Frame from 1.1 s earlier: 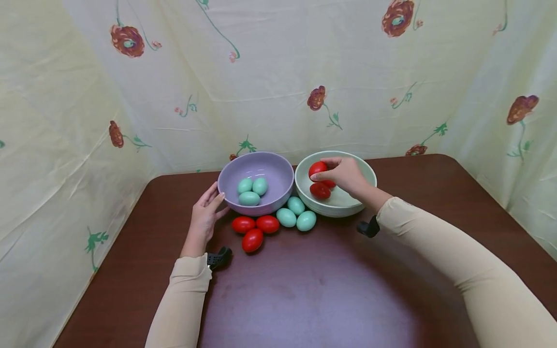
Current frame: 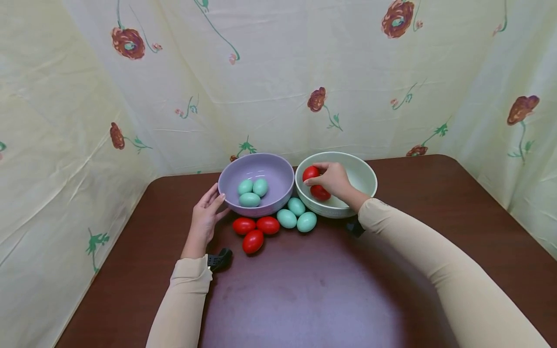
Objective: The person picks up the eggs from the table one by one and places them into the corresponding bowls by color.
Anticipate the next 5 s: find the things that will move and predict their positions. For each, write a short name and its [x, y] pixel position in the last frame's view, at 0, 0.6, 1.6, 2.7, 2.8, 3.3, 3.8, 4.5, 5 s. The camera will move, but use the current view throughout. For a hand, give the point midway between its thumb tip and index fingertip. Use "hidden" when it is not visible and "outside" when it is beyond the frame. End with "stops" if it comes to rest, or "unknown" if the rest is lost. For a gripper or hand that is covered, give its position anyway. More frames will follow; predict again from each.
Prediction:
right hand: [308, 172] [306, 176] [304, 181] [287, 193] [282, 201] [264, 238] [252, 244] [242, 247] [242, 247]

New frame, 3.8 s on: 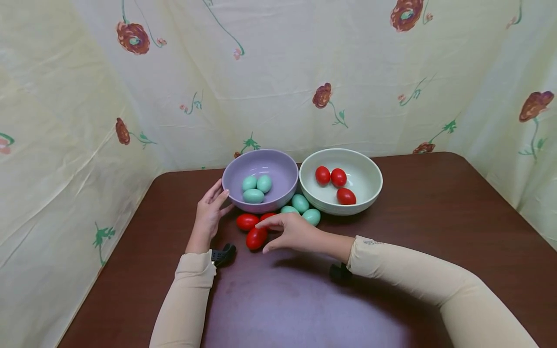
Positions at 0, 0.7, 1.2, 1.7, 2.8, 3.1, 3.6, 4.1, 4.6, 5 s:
red egg: [256, 238] [256, 238] [254, 240] [258, 241] [273, 231] [284, 222] [297, 210] [305, 201] [314, 185] [322, 178]
right hand: [256, 241] [246, 243] [246, 243] [251, 243] [266, 232] [279, 222] [293, 209] [301, 199] [311, 182] [319, 174]

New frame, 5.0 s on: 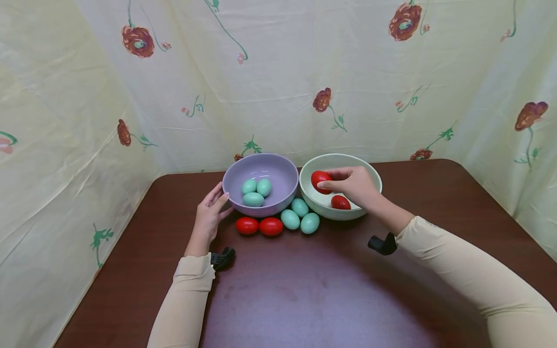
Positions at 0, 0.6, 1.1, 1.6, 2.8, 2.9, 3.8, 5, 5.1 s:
red egg: [322, 182] [321, 182] [318, 183] [318, 187] [317, 192] [318, 193] hidden [322, 197] [322, 197]
right hand: [319, 178] [319, 178] [315, 181] [315, 186] [316, 190] [316, 190] [307, 196] [322, 227] [321, 226]

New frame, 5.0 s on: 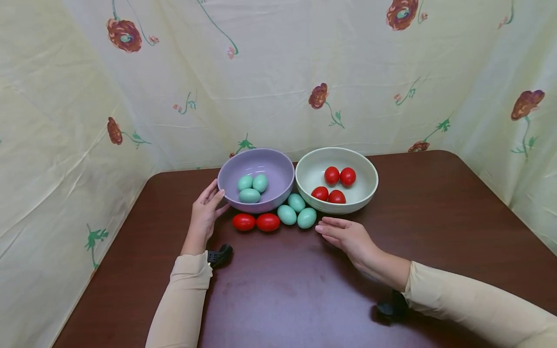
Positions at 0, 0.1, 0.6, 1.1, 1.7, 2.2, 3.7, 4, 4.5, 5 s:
mint green egg: [306, 218] [306, 218] [306, 218] [305, 219] [303, 218] [304, 218] [285, 183] [280, 178] [274, 171] [268, 163]
right hand: [319, 223] [319, 223] [315, 220] [311, 219] [305, 218] [303, 217] [287, 178] [281, 173] [275, 166] [266, 159]

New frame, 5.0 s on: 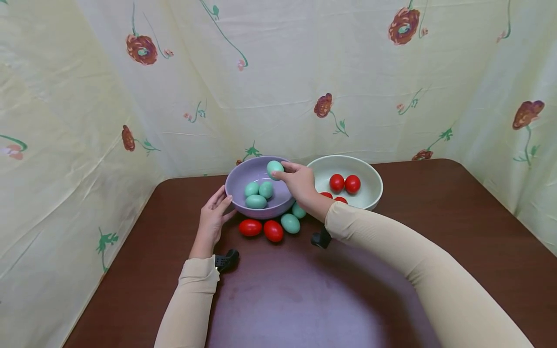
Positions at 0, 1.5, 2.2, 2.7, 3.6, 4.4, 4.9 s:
mint green egg: [275, 170] [265, 172] [265, 176] [265, 179] [265, 187] [271, 187] [271, 187]
right hand: [273, 166] [262, 170] [263, 173] [263, 177] [262, 184] [274, 184] [287, 204]

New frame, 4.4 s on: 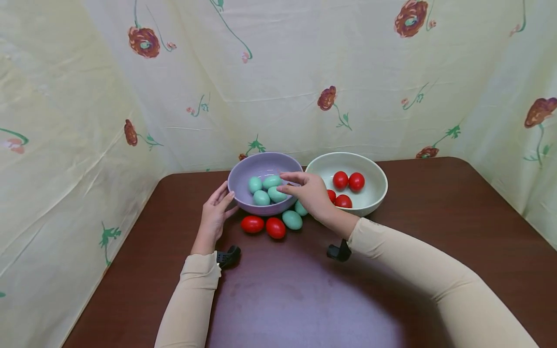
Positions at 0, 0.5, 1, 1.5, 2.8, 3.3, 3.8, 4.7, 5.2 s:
mint green egg: [292, 219] [292, 219] [292, 219] [292, 220] [289, 219] [286, 222] [289, 221] [291, 213] [291, 201]
right hand: [276, 179] [288, 200] [293, 213] [292, 217] [286, 221] [283, 222] [287, 221] [290, 212] [290, 200]

